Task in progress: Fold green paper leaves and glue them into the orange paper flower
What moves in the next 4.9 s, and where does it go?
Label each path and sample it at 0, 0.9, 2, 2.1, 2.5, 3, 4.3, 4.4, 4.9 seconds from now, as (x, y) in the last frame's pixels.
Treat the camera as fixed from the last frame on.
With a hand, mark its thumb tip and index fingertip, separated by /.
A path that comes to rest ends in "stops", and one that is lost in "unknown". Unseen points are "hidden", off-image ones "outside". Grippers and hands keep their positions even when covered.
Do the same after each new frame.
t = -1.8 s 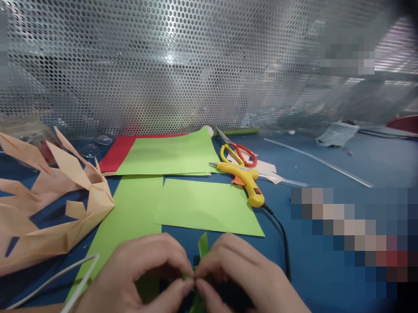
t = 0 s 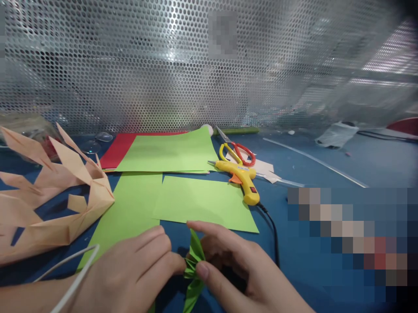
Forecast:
folded green paper leaf: (194, 266) (199, 274) (189, 281) (189, 280) (188, 274) (187, 257) (190, 249) (192, 242) (193, 234)
left hand: (170, 263)/(181, 275) (192, 259)/(168, 258) (176, 265)/(185, 284) (174, 266)/(181, 290) (175, 263)/(199, 271) (190, 266)/(193, 257) (197, 256)/(176, 258) (191, 260)/(168, 273) (188, 258)/(193, 249)
right hand: (196, 265)/(179, 228) (197, 256)/(201, 251) unknown

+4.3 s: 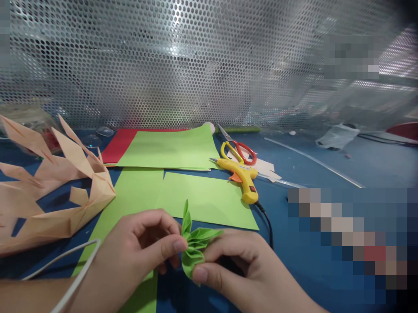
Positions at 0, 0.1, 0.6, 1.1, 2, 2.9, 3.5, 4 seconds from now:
folded green paper leaf: (192, 243) (194, 237) (195, 230) (195, 234) (198, 245) (196, 258) (196, 261) (195, 263)
left hand: (199, 251)/(178, 252) (193, 254)/(169, 266) (190, 252)/(195, 244) (193, 258)/(193, 262) (194, 261)/(195, 262) (200, 263)/(196, 267) (197, 252)/(186, 270) (193, 248)/(181, 269)
right hand: (182, 265)/(189, 282) (181, 271)/(194, 284) (186, 264)/(180, 280) (200, 262)/(192, 250) (198, 256)/(190, 247) (203, 260)/(195, 264) (208, 252)/(201, 260) (205, 257)/(202, 265)

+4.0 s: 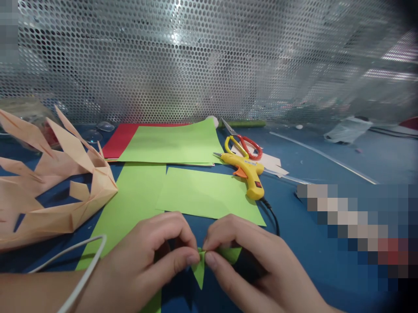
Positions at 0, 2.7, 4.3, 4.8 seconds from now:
folded green paper leaf: (201, 260) (202, 283) (206, 267) (197, 256)
left hand: (198, 245)/(186, 267) (210, 292)/(205, 286) (191, 271)/(196, 300) (186, 267)/(186, 298)

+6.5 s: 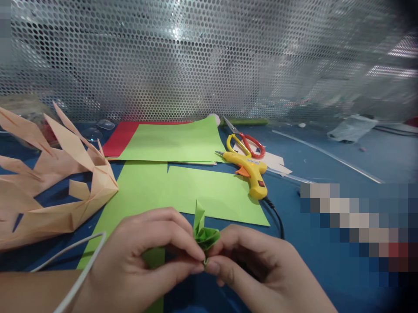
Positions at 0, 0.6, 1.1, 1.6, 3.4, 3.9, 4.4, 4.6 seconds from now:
folded green paper leaf: (204, 237) (206, 233) (206, 237) (209, 251) (209, 262) (211, 255) (202, 254) (201, 244)
left hand: (197, 252)/(204, 268) (197, 250)/(205, 257) (186, 249)/(197, 267) (179, 258)/(193, 280) (192, 270)/(178, 310) (204, 248)/(197, 217) (197, 236)/(187, 204) (192, 233)/(187, 207)
right hand: (200, 260)/(204, 273) (203, 267)/(203, 264) (208, 254)/(210, 267) (222, 254)/(211, 278) unknown

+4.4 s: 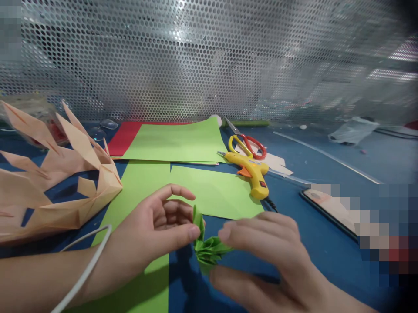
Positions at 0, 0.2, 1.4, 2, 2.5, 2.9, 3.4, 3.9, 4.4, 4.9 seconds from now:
folded green paper leaf: (206, 250) (205, 241) (211, 230) (213, 228) (211, 232) (210, 229) (209, 221) (207, 222) (205, 221) (207, 218)
left hand: (201, 233)/(190, 202) (197, 230)/(191, 205) (201, 233)/(185, 247) (202, 229)/(190, 272) (208, 243)/(185, 279) (207, 244)/(196, 247) (210, 244)/(206, 233) (205, 238)/(201, 246) (204, 233)/(189, 253) (208, 239)/(195, 239)
right hand: (217, 266)/(214, 281) (209, 260)/(218, 224) (209, 240)/(211, 219) (215, 232)/(214, 212) (213, 238)/(219, 234) (219, 234)/(225, 244) (207, 243)/(204, 252) (211, 240)/(201, 247) (217, 242)/(200, 242) (220, 235)/(208, 242)

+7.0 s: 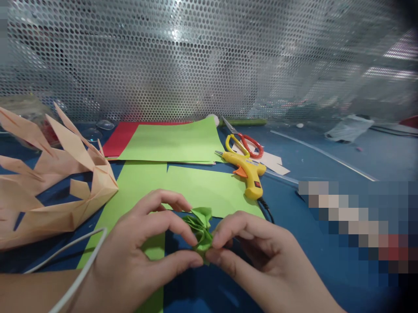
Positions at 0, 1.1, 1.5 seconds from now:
left hand: (195, 242)/(192, 246) (184, 238)/(199, 257) (191, 247)/(199, 253)
right hand: (210, 248)/(210, 254) (208, 245)/(200, 254) (215, 248)/(203, 258)

